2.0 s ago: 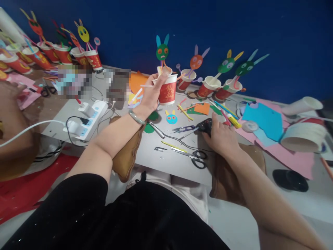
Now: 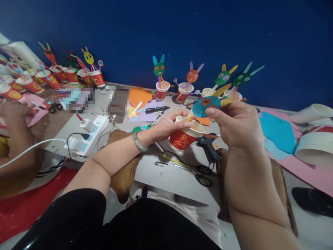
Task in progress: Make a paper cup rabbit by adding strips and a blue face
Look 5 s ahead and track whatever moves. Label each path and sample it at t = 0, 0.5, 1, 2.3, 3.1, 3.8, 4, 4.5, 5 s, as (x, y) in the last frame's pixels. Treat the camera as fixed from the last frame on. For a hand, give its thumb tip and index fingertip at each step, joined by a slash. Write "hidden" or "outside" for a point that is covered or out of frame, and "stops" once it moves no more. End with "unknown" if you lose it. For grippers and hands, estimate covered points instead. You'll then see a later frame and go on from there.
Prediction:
blue paper rabbit face with yellow ears: (206, 106) (208, 111) (205, 111) (202, 109) (198, 104) (199, 106) stops
left hand: (196, 122)/(190, 119) (198, 124)/(189, 122) (198, 126)/(197, 121) (199, 125)/(194, 117) (194, 117)/(188, 116) (194, 119)/(189, 118) (194, 121)/(189, 120) (197, 123)/(195, 116) (197, 124)/(194, 118)
right hand: (200, 111)/(207, 107) (198, 114)/(207, 114) (197, 115)/(204, 113) (186, 120)/(206, 90) (200, 103)/(216, 88) (189, 119)/(197, 102) (186, 119)/(194, 104) (186, 117)/(191, 101) (186, 118)/(192, 100)

